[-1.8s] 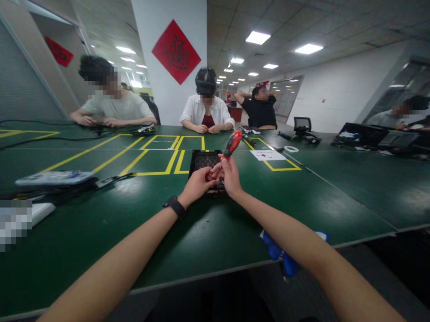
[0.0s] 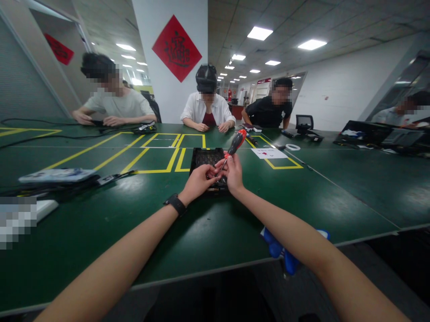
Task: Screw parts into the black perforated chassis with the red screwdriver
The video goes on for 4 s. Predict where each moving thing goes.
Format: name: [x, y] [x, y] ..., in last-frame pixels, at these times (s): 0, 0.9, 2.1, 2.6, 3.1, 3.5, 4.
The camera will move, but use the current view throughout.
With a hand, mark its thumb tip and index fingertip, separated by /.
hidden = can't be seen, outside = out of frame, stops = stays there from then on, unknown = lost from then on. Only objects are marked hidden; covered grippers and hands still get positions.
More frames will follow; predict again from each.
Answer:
red and black screwdriver: [231, 151] [231, 152] [233, 152] [228, 163] [239, 162] stops
left hand: [220, 177]/[217, 175] [218, 178]/[217, 179] [215, 175]/[219, 174] [201, 163]/[194, 169] [202, 165]/[196, 169] [214, 171]/[212, 166] [211, 170]/[212, 169]
right hand: [230, 156]/[226, 154] [229, 157]/[223, 154] [229, 157]/[226, 154] [221, 163]/[223, 162] [233, 157]/[232, 164] [240, 158]/[239, 163] [239, 158]/[238, 164]

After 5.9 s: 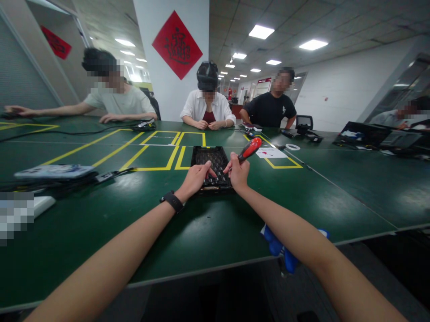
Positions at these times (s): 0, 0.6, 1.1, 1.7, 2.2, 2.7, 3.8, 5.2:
red and black screwdriver: [243, 157] [239, 157] [244, 156] [237, 152] [234, 153] [230, 150] stops
left hand: [210, 162]/[216, 177] [218, 168]/[217, 184] [219, 170]/[218, 180] [222, 179]/[221, 179] stops
right hand: [234, 153]/[228, 169] [230, 155]/[225, 171] [235, 153]/[230, 169] [228, 154]/[224, 155] stops

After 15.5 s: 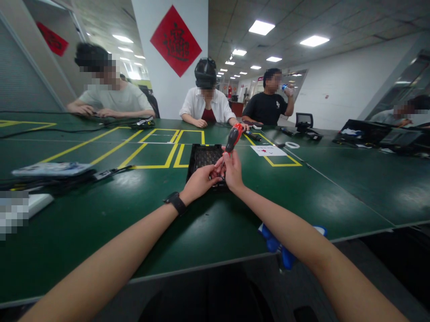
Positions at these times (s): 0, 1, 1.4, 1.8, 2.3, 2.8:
red and black screwdriver: [229, 148] [224, 147] [227, 145] [229, 146] [227, 149] [214, 134]
left hand: [221, 179]/[218, 176] [218, 176]/[221, 173] [219, 175]/[218, 175] [218, 174]/[220, 175] [220, 176]/[217, 177] [199, 156]/[195, 161]
right hand: [227, 153]/[222, 149] [226, 153]/[220, 150] [225, 150]/[225, 149] [228, 152]/[224, 150] [222, 154]/[226, 152] [236, 147]/[233, 145]

